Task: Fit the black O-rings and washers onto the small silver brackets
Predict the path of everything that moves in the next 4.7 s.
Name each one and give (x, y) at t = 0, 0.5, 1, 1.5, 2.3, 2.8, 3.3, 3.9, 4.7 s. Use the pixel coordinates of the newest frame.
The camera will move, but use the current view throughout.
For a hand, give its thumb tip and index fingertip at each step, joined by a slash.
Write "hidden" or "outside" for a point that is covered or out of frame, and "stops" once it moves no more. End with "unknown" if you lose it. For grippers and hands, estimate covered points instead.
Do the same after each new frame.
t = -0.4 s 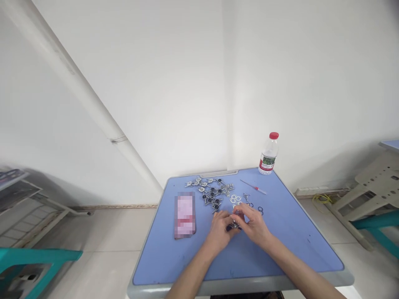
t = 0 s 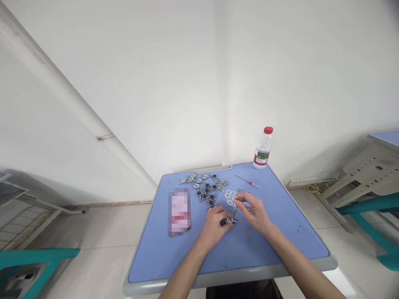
silver bracket with black center: (227, 221) (228, 221) (227, 221) (227, 222) (227, 222) (227, 221) (227, 222) (208, 176) hidden
small thin screwdriver: (236, 212) (235, 211) (234, 211) (234, 213) (232, 216) (232, 214) (234, 208) (245, 191) hidden
left hand: (233, 222)/(234, 219) (233, 223)/(234, 220) (233, 223)/(234, 219) (234, 225)/(236, 220) (235, 225)/(234, 220) (233, 225)/(232, 221) (234, 226)/(233, 220) (212, 177)/(213, 174) (209, 182)/(210, 180)
right hand: (237, 201)/(236, 202) (235, 204)/(234, 205) (234, 205)/(233, 206) (233, 211)/(225, 208) (233, 208)/(227, 208) (234, 208)/(227, 204) (239, 204)/(235, 202) (249, 193)/(246, 190) (246, 194)/(243, 192)

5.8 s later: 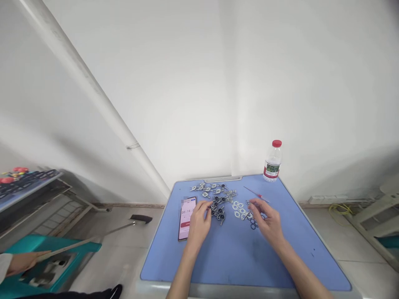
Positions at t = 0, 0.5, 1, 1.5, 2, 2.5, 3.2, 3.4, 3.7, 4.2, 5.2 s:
silver bracket with black center: hidden hidden (221, 219) (225, 224) (230, 231) (233, 232) (233, 230) (233, 230) stops
left hand: (209, 210)/(215, 204) (236, 223)/(234, 229) (223, 223)/(226, 218) (218, 221)/(233, 219) (234, 235)/(229, 231) (236, 238)/(230, 233) (236, 235)/(235, 232) (236, 234)/(235, 231) (235, 236)/(235, 232) stops
right hand: (252, 206)/(250, 204) (251, 206)/(249, 204) (250, 205)/(249, 203) (251, 204)/(249, 202) (253, 202)/(251, 200) (260, 197)/(257, 195) (263, 199)/(259, 200) (260, 204)/(255, 206) (260, 210)/(256, 210) (252, 207)/(248, 207) (241, 207)/(236, 201)

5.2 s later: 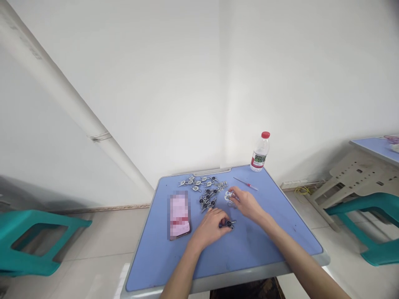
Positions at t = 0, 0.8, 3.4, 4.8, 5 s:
silver oval washer: (229, 194) (229, 222) (230, 220) (231, 220) hidden
right hand: (233, 197)/(228, 192) (235, 224)/(233, 227) unknown

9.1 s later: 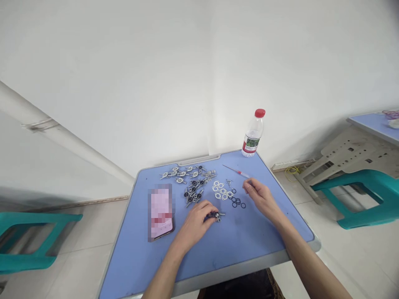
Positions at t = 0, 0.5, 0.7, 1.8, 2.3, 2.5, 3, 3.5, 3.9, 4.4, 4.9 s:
left hand: (215, 219)/(220, 216) (214, 219)/(220, 215) (214, 219)/(219, 216) (212, 219)/(219, 215) (216, 211)/(216, 214) (215, 208)/(215, 213) (218, 208)/(216, 214) (211, 210)/(217, 208) (214, 217)/(222, 215) (210, 220)/(221, 214) (216, 218)/(220, 216)
right hand: (246, 184)/(246, 192) (237, 193)/(235, 191) (233, 196)/(230, 192) (232, 197)/(234, 198) (222, 210)/(218, 213) (221, 207)/(219, 208) (220, 208)/(223, 212) (225, 223)/(224, 226) (226, 219)/(224, 223) (224, 214)/(223, 219) (222, 212)/(222, 215)

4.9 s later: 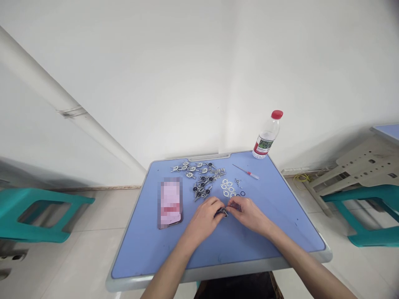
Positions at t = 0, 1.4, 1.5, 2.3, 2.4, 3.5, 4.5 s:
left hand: (224, 213)/(227, 213) (221, 213)/(224, 214) (220, 212)/(224, 214) (219, 213)/(224, 214) (220, 213)/(224, 214) (222, 215)/(225, 214) (221, 218)/(223, 219)
right hand: (230, 208)/(230, 211) (231, 215)/(229, 219) (230, 215)/(228, 220) (233, 217)/(228, 220) (234, 214)/(226, 213) (231, 213)/(229, 214) (234, 216)/(232, 220)

